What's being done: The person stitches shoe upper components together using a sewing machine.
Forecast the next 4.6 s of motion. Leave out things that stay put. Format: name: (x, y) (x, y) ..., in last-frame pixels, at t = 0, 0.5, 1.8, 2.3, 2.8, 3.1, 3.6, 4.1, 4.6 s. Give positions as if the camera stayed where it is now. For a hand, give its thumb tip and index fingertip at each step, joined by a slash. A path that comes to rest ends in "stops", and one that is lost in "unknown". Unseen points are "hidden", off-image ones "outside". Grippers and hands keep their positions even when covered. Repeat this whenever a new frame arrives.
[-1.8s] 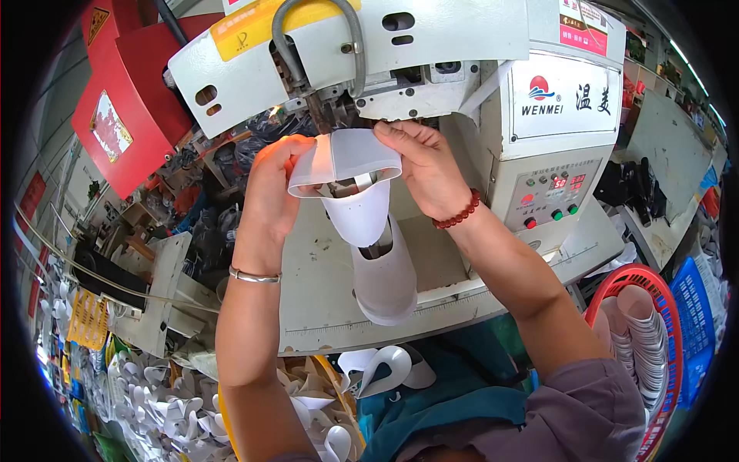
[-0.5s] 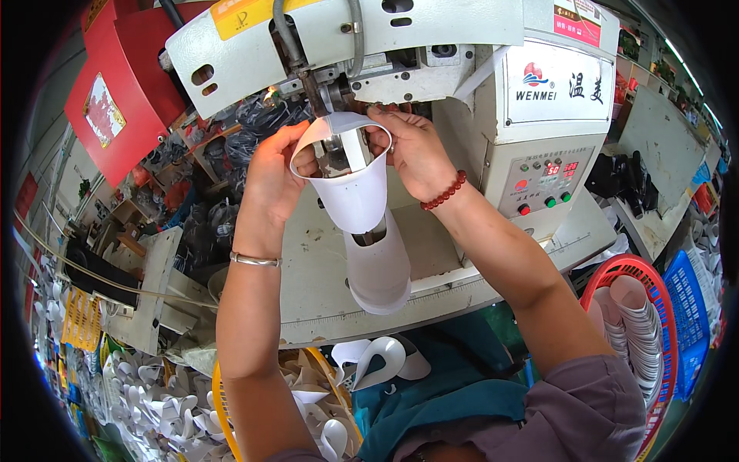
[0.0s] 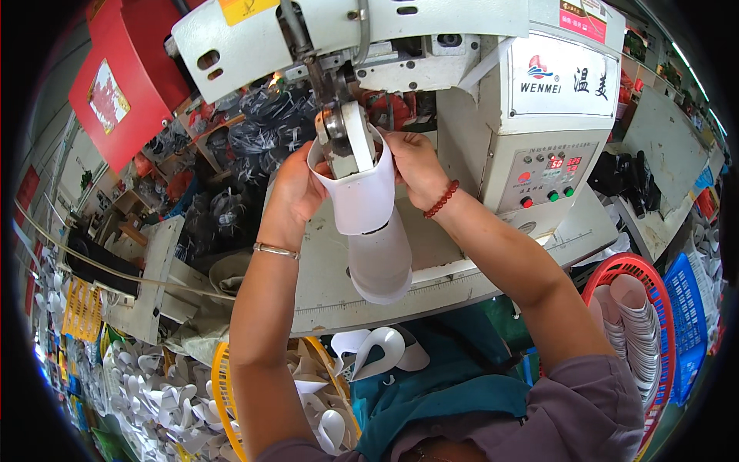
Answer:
white shoe upper: (358, 199) (368, 223) (374, 245) stops
white shoe upper: (413, 357) (413, 357) (416, 359) (404, 372) (403, 371) (387, 350) (397, 332) (402, 327) (386, 318)
white shoe upper: (350, 343) (350, 343) (366, 338) (347, 357) (308, 279) (302, 257) stops
white shoe upper: (379, 351) (379, 351) (382, 347) (355, 359) (311, 282) (306, 258) stops
left hand: (316, 140)/(334, 137) (333, 176)/(336, 160) (359, 353)/(351, 335) (309, 375)/(311, 360) (288, 295)/(277, 269) (286, 286)/(274, 267) (367, 323)/(375, 319) (369, 308)/(386, 307) (372, 315)/(388, 302)
right hand: (378, 129)/(373, 147) (388, 152)/(389, 172) (394, 321)/(389, 314) (405, 357)/(403, 357) (409, 361)/(396, 357) (398, 335)/(376, 311) (386, 325)/(376, 281) (399, 296)/(383, 268) (410, 308)/(385, 273)

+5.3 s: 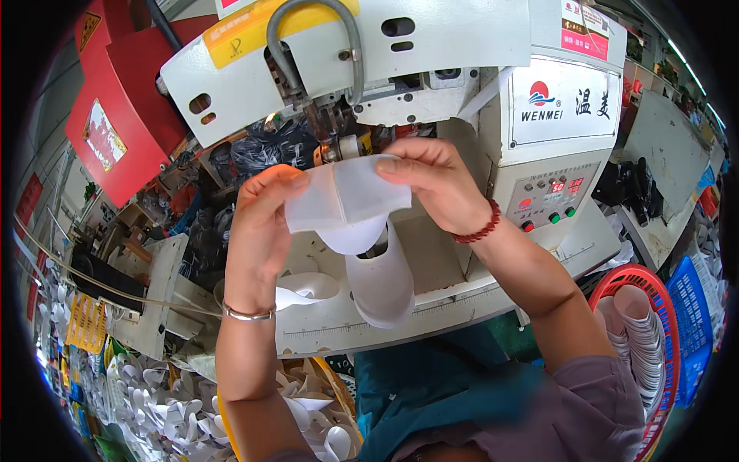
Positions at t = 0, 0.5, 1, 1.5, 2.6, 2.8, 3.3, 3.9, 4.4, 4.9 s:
white shoe upper: (348, 206) (340, 190) (342, 191) (342, 192) (364, 255) (370, 265) (377, 280) stops
white shoe upper: (305, 290) (305, 290) (305, 290) (305, 290) (305, 290) (305, 290) (305, 290) (284, 327) (387, 368) (354, 315)
white shoe upper: (309, 290) (309, 290) (309, 290) (309, 290) (309, 290) (309, 290) (309, 290) (270, 334) (246, 301) (360, 387)
left hand: (299, 176)/(308, 178) (290, 151)/(297, 151) (296, 141)/(307, 150) (297, 141)/(308, 151) (326, 217)/(342, 193) (341, 230)/(348, 207) (256, 288)/(243, 277) (269, 331)/(268, 329) (217, 305)/(224, 298) (302, 283)/(316, 281)
right hand: (385, 164)/(375, 169) (370, 135)/(361, 142) (374, 130)/(366, 138) (374, 126)/(367, 135) (384, 174)/(378, 191) (400, 178)/(398, 196) (408, 224)/(402, 217) (300, 328)/(293, 301) (405, 362)/(395, 352) (354, 287)/(333, 285)

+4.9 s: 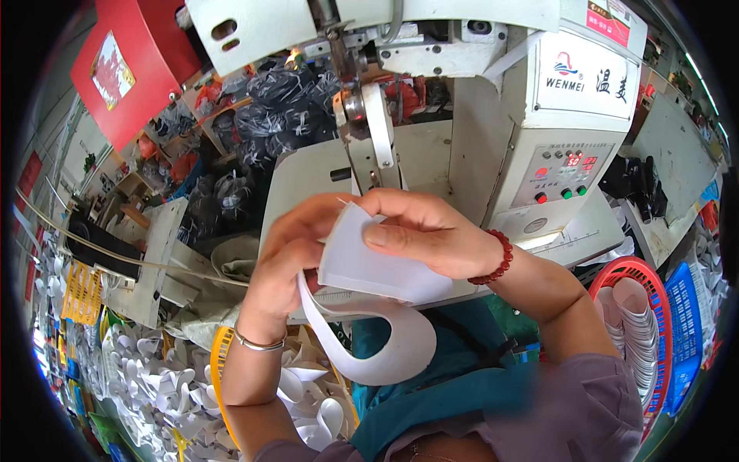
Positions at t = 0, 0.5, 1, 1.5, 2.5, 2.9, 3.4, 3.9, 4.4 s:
white shoe upper: (375, 260) (382, 158) (369, 138) (368, 139) (375, 165) (377, 199) (378, 219) (388, 236) (388, 236)
white shoe upper: (375, 344) (316, 290) (303, 251) (295, 236) (297, 227) (313, 264) (341, 283) (353, 296) (384, 328)
left hand: (315, 231)/(330, 230) (328, 130)/(333, 146) (320, 100)/(316, 112) (317, 89)/(318, 109) (319, 102)/(335, 110) (323, 144)/(340, 156) (339, 161)/(346, 160) (325, 196)/(332, 198) (318, 201)/(340, 220)
right hand: (373, 235)/(349, 233) (423, 116)/(410, 120) (406, 91)/(397, 100) (402, 89)/(392, 94) (403, 99)/(395, 110) (397, 127)/(385, 142) (408, 150)/(406, 161) (425, 176)/(427, 167) (351, 291)/(347, 290)

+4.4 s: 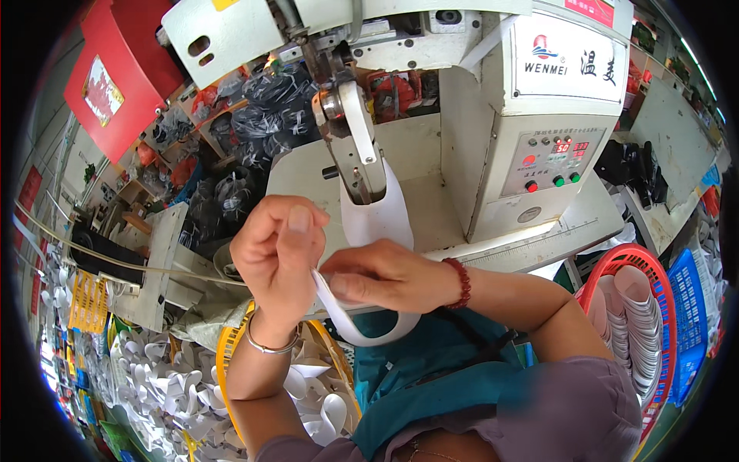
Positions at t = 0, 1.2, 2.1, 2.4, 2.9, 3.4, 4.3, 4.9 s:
white shoe upper: (360, 323) (345, 135) (345, 138) (347, 138) (355, 172) (374, 193) (364, 222) (364, 222)
left hand: (294, 202)/(317, 219) (291, 104)/(299, 111) (290, 95)/(311, 97) (294, 97)/(308, 100) (307, 114)/(327, 108) (340, 160)/(340, 144) (265, 348)/(237, 343) (276, 382)/(253, 374)
right hand: (334, 288)/(334, 287) (375, 86)/(367, 92) (372, 83)/(367, 91) (375, 84)/(367, 92) (380, 99)/(373, 118) (411, 113)/(399, 125) (436, 179)/(429, 170) (328, 363)/(310, 344)

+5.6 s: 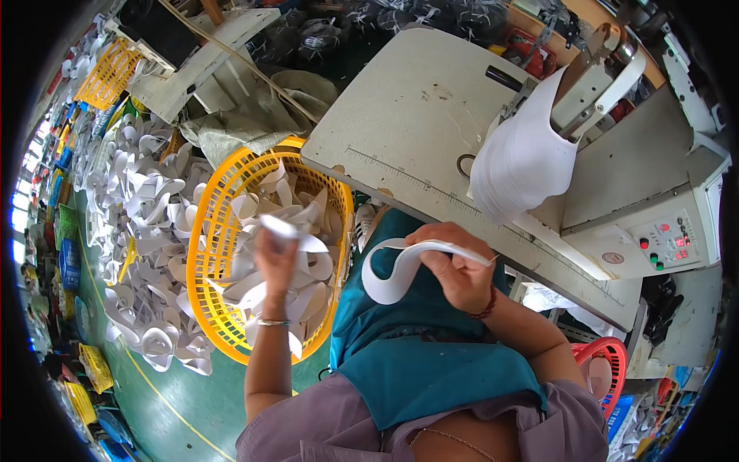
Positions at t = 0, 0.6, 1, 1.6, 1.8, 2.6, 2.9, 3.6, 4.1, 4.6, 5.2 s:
white shoe upper: (410, 263) (489, 245) (579, 214) (662, 135) (653, 106) (618, 75) (613, 75) (601, 88) (574, 119) (549, 144) (546, 142)
left hand: (292, 239)/(278, 232) (434, 216)/(443, 177) (551, 196)/(561, 164) (590, 27)/(600, 63) (587, 19)/(584, 31) outside/(572, 6) outside/(579, 13) (562, 1)/(571, 15) (541, 28)/(559, 41) (543, 90)/(540, 84) (261, 224)/(250, 207)
right hand: (427, 254)/(421, 244) (504, 223)/(483, 199) (559, 209)/(554, 157) (650, 128)/(628, 121) (660, 101)/(650, 99) (637, 69)/(628, 67) (634, 69)/(623, 64) (632, 74)/(621, 71) (610, 85)/(591, 85) (602, 106)/(581, 102) (527, 247)/(527, 238)

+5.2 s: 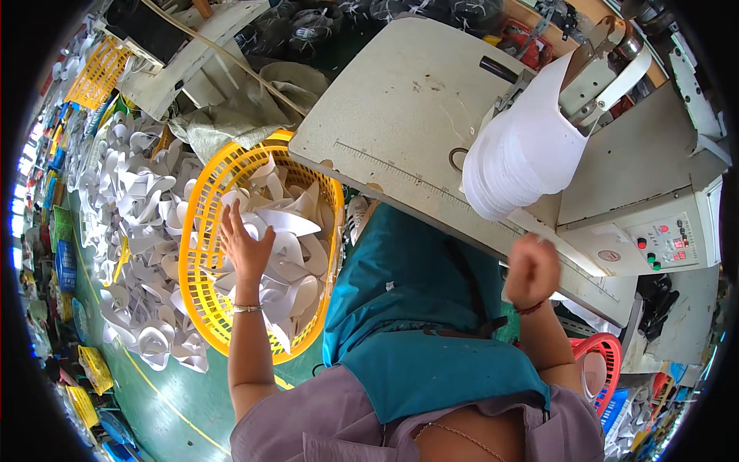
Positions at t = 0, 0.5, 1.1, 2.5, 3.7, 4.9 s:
white shoe upper: (281, 234) (288, 237) (340, 246) (532, 188) (561, 67) (536, 94)
left hand: (250, 223)/(238, 206) (263, 255)/(269, 246) (269, 257)/(276, 247) (593, 172)/(594, 157) outside (541, 2)/(558, 13)
right hand: (521, 246)/(521, 238) (313, 250)/(298, 218) (358, 255)/(350, 247) (631, 198)/(599, 183) (638, 63)/(628, 59) (621, 65)/(604, 63)

